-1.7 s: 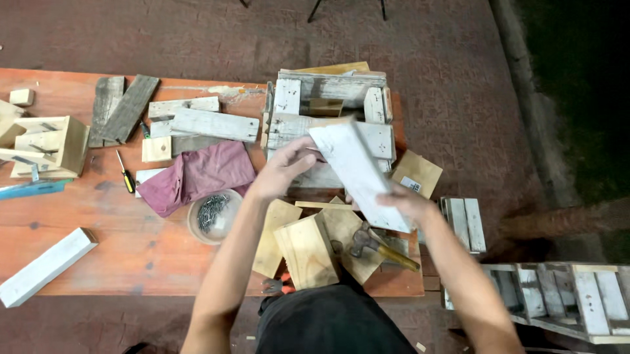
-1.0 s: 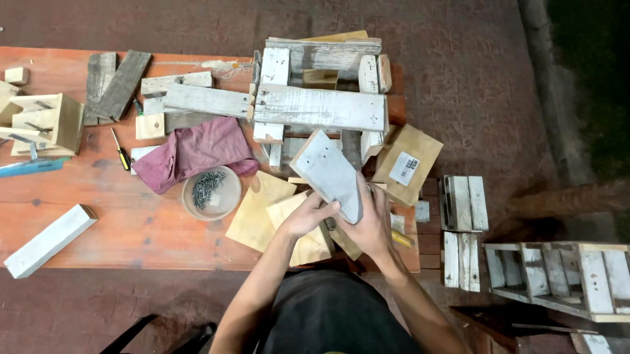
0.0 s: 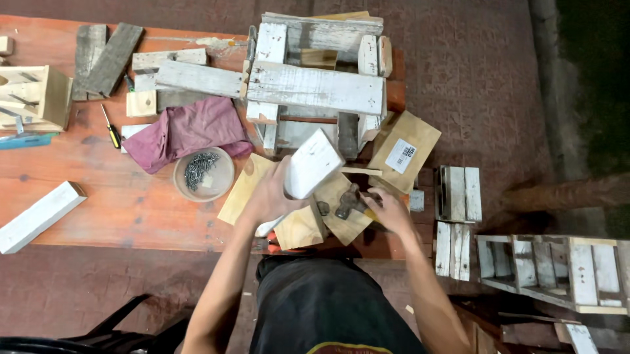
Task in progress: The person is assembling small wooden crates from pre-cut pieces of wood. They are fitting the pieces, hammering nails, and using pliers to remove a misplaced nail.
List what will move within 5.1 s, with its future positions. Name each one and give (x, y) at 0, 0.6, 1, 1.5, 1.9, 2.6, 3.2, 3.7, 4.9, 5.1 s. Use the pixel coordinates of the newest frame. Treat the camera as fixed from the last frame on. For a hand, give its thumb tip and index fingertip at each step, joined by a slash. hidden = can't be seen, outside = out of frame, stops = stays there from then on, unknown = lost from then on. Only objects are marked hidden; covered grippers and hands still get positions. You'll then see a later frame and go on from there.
white painted plank: (300, 180) (291, 189) (296, 189) (282, 194) (219, 188) (208, 189) (208, 181) (272, 189) (295, 182) (296, 181)
orange-handled pliers: (273, 242) (273, 242) (273, 242) (273, 242) (273, 242) (256, 234) (237, 225) (348, 195) (356, 180) (358, 179)
thick pine block: (297, 222) (297, 222) (297, 222) (297, 222) (287, 213) (301, 216) (284, 214) (289, 219) stops
left hand: (312, 206)/(292, 158) (300, 210)/(297, 168) (300, 211)/(305, 168) (298, 216)/(291, 170) (241, 202)/(218, 163) (230, 205)/(214, 162) (228, 195)/(212, 154) (300, 209)/(288, 162) (323, 207)/(317, 164) (324, 204)/(317, 163)
right hand: (364, 199)/(367, 192) (357, 203)/(362, 193) (346, 177)/(338, 174) (332, 179)/(325, 173) (265, 227)/(266, 225) (265, 247)/(260, 240) (223, 233)/(234, 214) (329, 206)/(347, 192) (371, 198)/(365, 184) (373, 200)/(368, 184)

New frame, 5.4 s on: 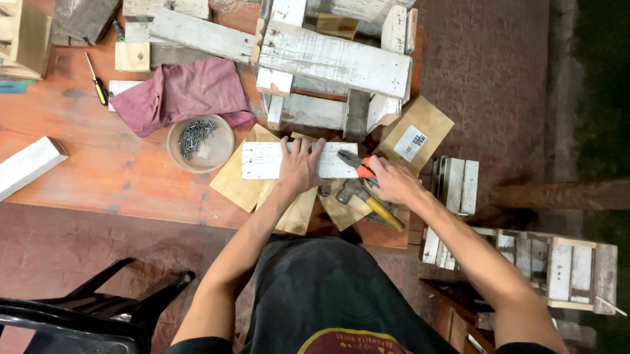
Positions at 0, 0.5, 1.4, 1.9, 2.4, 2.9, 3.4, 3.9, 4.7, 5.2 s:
orange-handled pliers: (363, 167) (365, 164) (368, 160) (366, 153) (371, 158) (370, 164) (371, 160) (377, 162) (372, 172) (373, 173)
left hand: (330, 184)/(322, 141) (326, 184)/(322, 141) (325, 185)/(326, 141) (325, 185)/(328, 141) (324, 187)/(331, 144) stops
right hand: (374, 189)/(374, 172) (375, 181)/(377, 160) (377, 169)/(378, 154) (382, 161)/(375, 142) (386, 169)/(381, 149) (380, 168)/(379, 155) (387, 169)/(380, 152) (393, 172)/(388, 152) (387, 195)/(383, 181) (386, 196)/(384, 181)

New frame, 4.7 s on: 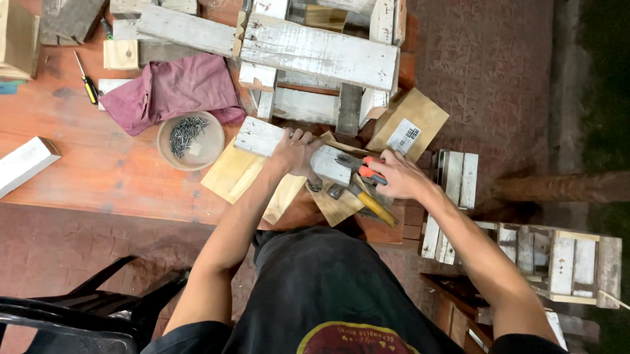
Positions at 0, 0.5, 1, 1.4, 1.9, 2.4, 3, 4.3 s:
orange-handled pliers: (363, 167) (365, 169) (362, 166) (361, 170) (360, 171) (381, 170) (362, 165) (360, 164)
right hand: (379, 190)/(375, 176) (379, 191)/(376, 176) (374, 191)/(370, 175) (374, 195)/(369, 177) (369, 194)/(367, 179) (385, 198)/(386, 181) (375, 186)/(371, 171) (370, 180)/(372, 166)

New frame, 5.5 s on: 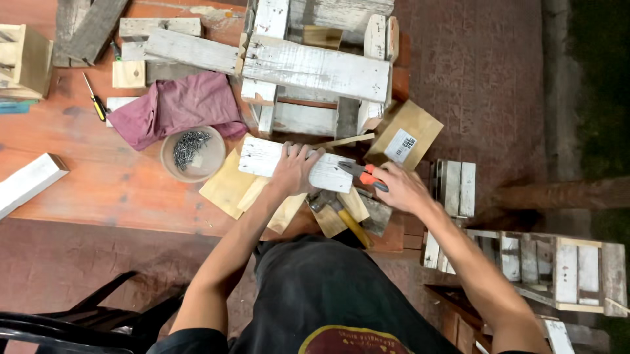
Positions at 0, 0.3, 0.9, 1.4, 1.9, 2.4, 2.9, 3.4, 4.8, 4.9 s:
white painted plank: (296, 164) (295, 168) (295, 177) (303, 183) (302, 183) (307, 184) stops
left hand: (313, 190)/(321, 152) (314, 190)/(317, 150) (324, 171)/(307, 155) (325, 167)/(307, 160) (325, 168)/(308, 162) stops
right hand: (375, 188)/(378, 180) (374, 199)/(373, 187) (366, 199)/(366, 186) (361, 202)/(365, 183) (359, 199)/(361, 182) (356, 192)/(367, 174) (357, 192)/(368, 170) (355, 193)/(367, 171) (361, 194)/(364, 177) (361, 196)/(367, 167)

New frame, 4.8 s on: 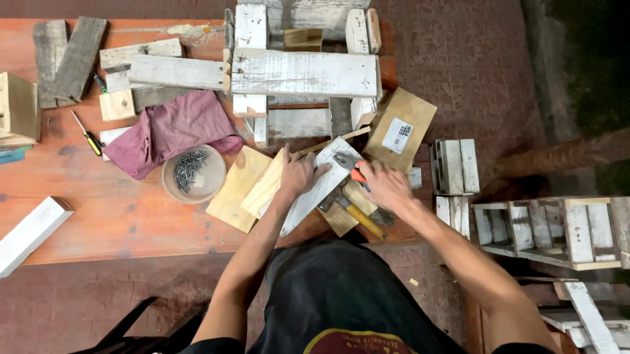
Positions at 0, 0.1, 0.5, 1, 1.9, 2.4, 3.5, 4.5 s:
white painted plank: (311, 186) (311, 186) (313, 185) (314, 184) (315, 184) (315, 185) (296, 194) (326, 190)
orange-handled pliers: (357, 170) (359, 171) (356, 171) (357, 173) (356, 169) (360, 168) (330, 165) (366, 166)
thick pine block: (274, 185) (274, 185) (274, 185) (274, 185) (274, 185) (274, 185) (274, 185) (257, 199)
left hand: (330, 167)/(312, 167) (330, 167)/(312, 167) (330, 165)/(311, 166) (329, 165)/(312, 165) (329, 164)/(312, 164) (328, 165)/(311, 166) (301, 173)/(286, 172) (285, 149)/(276, 146)
right hand: (365, 189)/(365, 171) (366, 191)/(367, 161) (365, 188)/(370, 169) (359, 189)/(370, 163) (357, 190)/(367, 159) (364, 185)/(371, 164) (322, 177)/(326, 177) (355, 166)/(358, 167)

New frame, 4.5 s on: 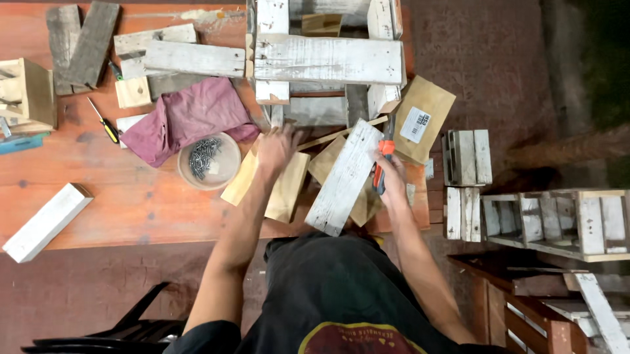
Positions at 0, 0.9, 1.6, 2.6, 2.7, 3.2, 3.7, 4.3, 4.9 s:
white painted plank: (345, 177) (363, 173) (373, 170) (349, 180) (350, 180) (343, 176) (334, 157) (338, 162) (341, 162)
orange-handled pliers: (385, 152) (396, 150) (404, 144) (392, 157) (392, 158) (394, 164) (395, 176) (385, 184) (381, 189)
yellow-handled hammer: hidden (346, 228) (343, 224) hidden hidden (338, 216) stops
thick pine block: (279, 185) (275, 172) stops
left hand: (302, 135)/(292, 133) (347, 224)/(347, 224) (337, 216)/(333, 218) (303, 211)/(299, 226) (319, 201)/(309, 189) (356, 194)/(353, 151) (328, 177)/(359, 153) (328, 186)/(359, 164) (327, 183)/(359, 164)
right hand: (374, 153)/(377, 154) (390, 149)/(392, 150) (396, 140)/(396, 144) (380, 157)/(384, 157) (380, 160)/(384, 161) (386, 182)/(392, 175) (408, 193)/(404, 181) (407, 198)/(395, 186) (401, 202)/(392, 191)

